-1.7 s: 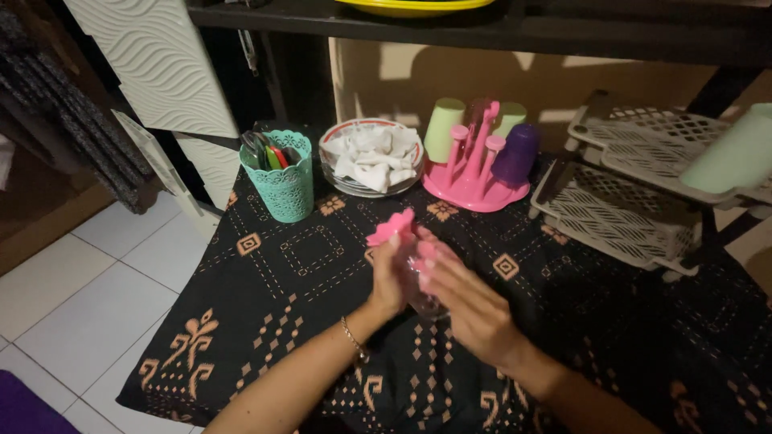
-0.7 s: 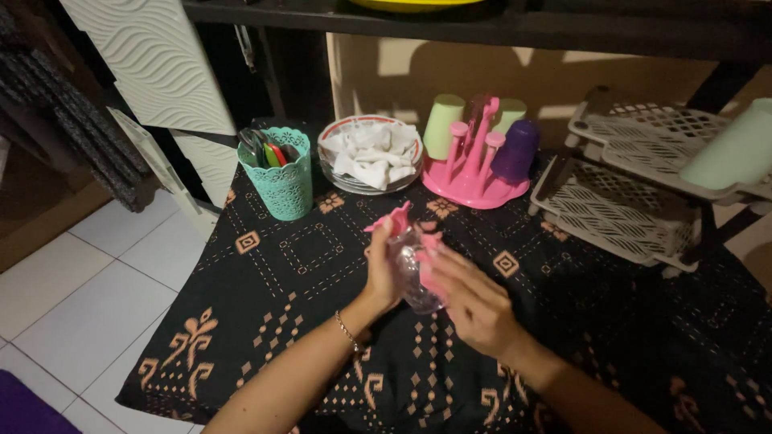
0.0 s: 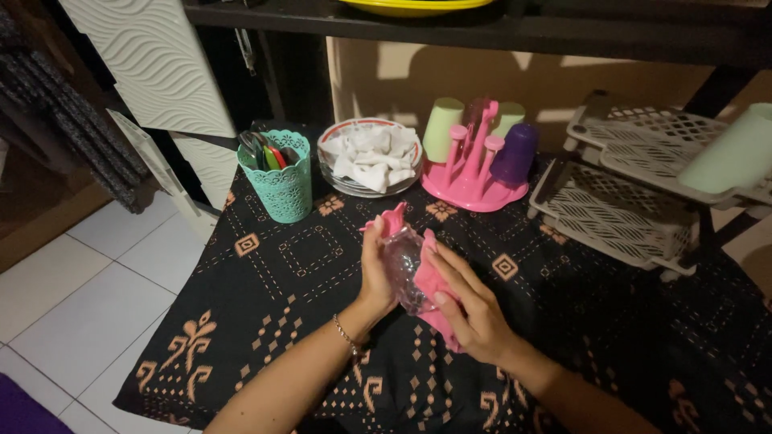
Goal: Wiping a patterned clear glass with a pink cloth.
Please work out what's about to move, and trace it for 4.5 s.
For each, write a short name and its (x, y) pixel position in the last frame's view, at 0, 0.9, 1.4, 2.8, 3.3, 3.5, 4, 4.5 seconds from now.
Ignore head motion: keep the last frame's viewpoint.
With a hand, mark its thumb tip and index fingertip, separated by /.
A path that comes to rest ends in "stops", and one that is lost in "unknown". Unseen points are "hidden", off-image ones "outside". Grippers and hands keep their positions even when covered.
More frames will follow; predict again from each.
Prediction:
patterned clear glass with pink flower-shaped end: (405, 262) (434, 255) (433, 263) (418, 253) stops
pink cloth: (433, 289) (438, 298) (450, 287) (449, 280) (455, 267) (447, 285) stops
left hand: (375, 224)/(406, 215) (410, 225)/(421, 234) (426, 246)/(429, 224) (404, 221)/(417, 226) stops
right hand: (440, 295)/(427, 254) (453, 276)/(456, 253) (461, 275)/(460, 248) (442, 285)/(439, 285) (432, 297)/(426, 295) (457, 281)/(449, 272) (456, 278)/(451, 266) (458, 276)/(458, 265)

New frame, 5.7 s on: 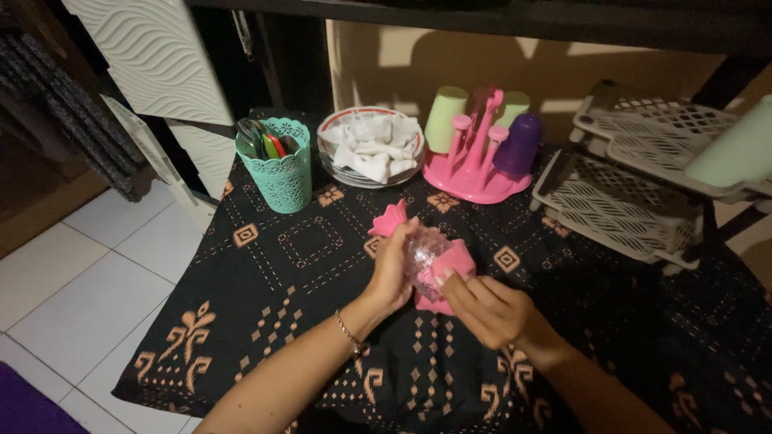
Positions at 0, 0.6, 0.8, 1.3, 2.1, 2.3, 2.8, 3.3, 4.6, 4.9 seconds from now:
pink cloth: (450, 268) (445, 264) (446, 267) (445, 263) (461, 276) (461, 275) (448, 263) (467, 270) (451, 291) (439, 310)
left hand: (415, 220)/(425, 228) (408, 220)/(425, 227) (414, 213)/(422, 223) (417, 215)/(424, 225) (407, 218)/(418, 213) (406, 218)/(419, 214) (410, 223)/(429, 225) (409, 230)/(423, 221) (411, 224)/(407, 217) (412, 228)/(406, 219)
right hand: (448, 287)/(443, 284) (439, 298)/(435, 296) (454, 283)/(451, 282) (444, 294)/(435, 288) (460, 267)/(462, 250) (463, 269)/(464, 247) (431, 313)/(429, 302) (474, 275)/(481, 240) (446, 276)/(459, 238) (439, 288)/(431, 274)

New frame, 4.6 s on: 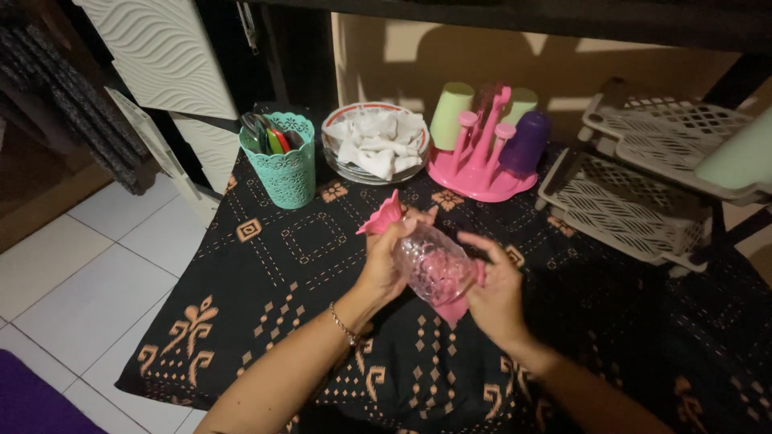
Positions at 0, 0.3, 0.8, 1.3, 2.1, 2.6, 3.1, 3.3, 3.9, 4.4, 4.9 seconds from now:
patterned clear glass with pink flower-shaped end: (425, 256) (426, 259) (443, 231) (430, 255) (451, 233) (437, 250) (436, 248) (426, 246) (424, 271) stops
pink cloth: (455, 289) (442, 309) (456, 290) (477, 267) (466, 292) (485, 277) (444, 330) (488, 340) (441, 292) (436, 272) (455, 272)
left hand: (415, 221)/(411, 214) (417, 225)/(410, 216) (412, 220)/(415, 209) (416, 221)/(425, 213) (426, 223)/(429, 207) (425, 229)/(427, 207) (424, 238)/(423, 207) (421, 230)/(433, 201) (419, 218)/(439, 228) (432, 217)/(438, 226) (443, 219)/(440, 227)
right hand: (450, 274)/(463, 237) (443, 286)/(435, 272) (476, 251)/(498, 219) (485, 269)/(504, 231) (485, 249)/(508, 215) (494, 266)/(509, 226) (452, 293)/(442, 274) (466, 307)/(454, 284) (444, 299)/(429, 280) (441, 291)/(432, 278) (450, 276)/(434, 274)

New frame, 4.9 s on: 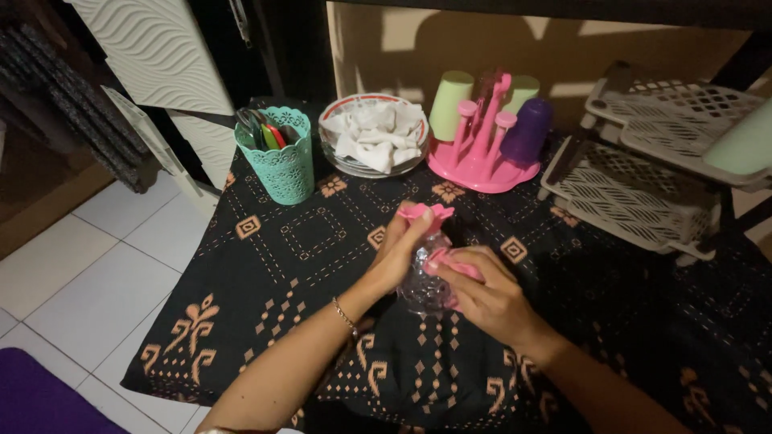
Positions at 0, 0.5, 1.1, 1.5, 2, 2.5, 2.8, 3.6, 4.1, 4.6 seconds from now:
patterned clear glass with pink flower-shaped end: (423, 265) (426, 269) (425, 269) (426, 256) (428, 226) (472, 243) (478, 239) (490, 236) (493, 248) (470, 235)
pink cloth: (452, 268) (456, 269) (453, 269) (435, 277) (465, 240) (520, 218) (524, 203) (504, 263) (509, 266) (491, 246)
left hand: (439, 214)/(437, 222) (441, 218)/(443, 229) (438, 217)/(437, 228) (433, 215)/(434, 220) (413, 206)/(431, 201) (467, 265)/(453, 247) (457, 276)/(442, 261) (470, 280)/(448, 273) (496, 335)/(481, 234) (487, 306)/(465, 230)
right hand: (447, 272)/(431, 270) (448, 273)/(427, 268) (446, 281)/(433, 274) (434, 297)/(414, 293) (444, 273)/(428, 252) (486, 244)/(474, 214) (497, 235)/(483, 205) (519, 219)/(519, 177) (547, 204)/(550, 197) (446, 257)/(510, 184)

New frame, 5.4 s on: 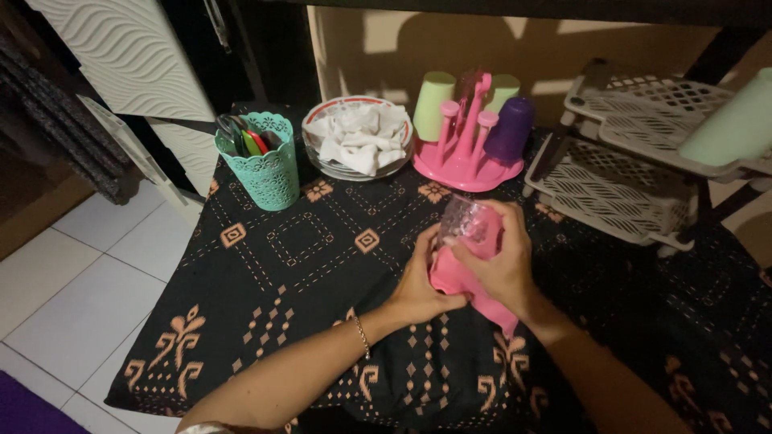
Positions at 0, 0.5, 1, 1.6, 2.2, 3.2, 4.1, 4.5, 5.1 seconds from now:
pink cloth: (480, 272) (480, 272) (487, 273) (486, 271) (482, 266) (493, 255) (483, 270) stops
left hand: (472, 299)/(448, 224) (470, 289)/(442, 225) (465, 296)/(443, 227) (466, 296)/(444, 227) (465, 292)/(443, 227) (459, 294)/(463, 238) (458, 292)/(458, 240) stops
right hand: (451, 243)/(481, 203) (450, 244)/(466, 197) (455, 236)/(458, 214) (469, 235)/(469, 215) (449, 266)/(471, 205) (500, 203)/(490, 209) (477, 222)/(478, 215) (463, 234)/(463, 217) (461, 235)/(467, 227)

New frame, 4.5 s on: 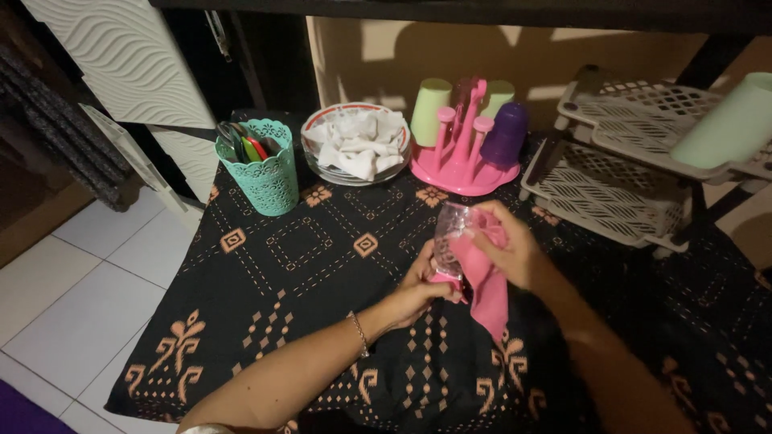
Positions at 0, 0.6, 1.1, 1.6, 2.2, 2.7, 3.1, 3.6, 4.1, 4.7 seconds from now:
left hand: (457, 293)/(452, 240) (457, 297)/(455, 239) (458, 299)/(455, 241) (453, 289)/(449, 237) (447, 283)/(449, 241) (448, 289)/(457, 243) (445, 291)/(450, 241) (446, 294)/(453, 240) (448, 294)/(457, 246) (443, 281)/(452, 239)
right hand: (462, 236)/(462, 220) (460, 238)/(465, 230) (484, 224)/(479, 239) (449, 255)/(464, 204) (467, 221)/(466, 198) (460, 234)/(472, 208) (448, 248)/(464, 211) (459, 241)/(468, 221) (476, 224)/(470, 230) (447, 264)/(466, 194)

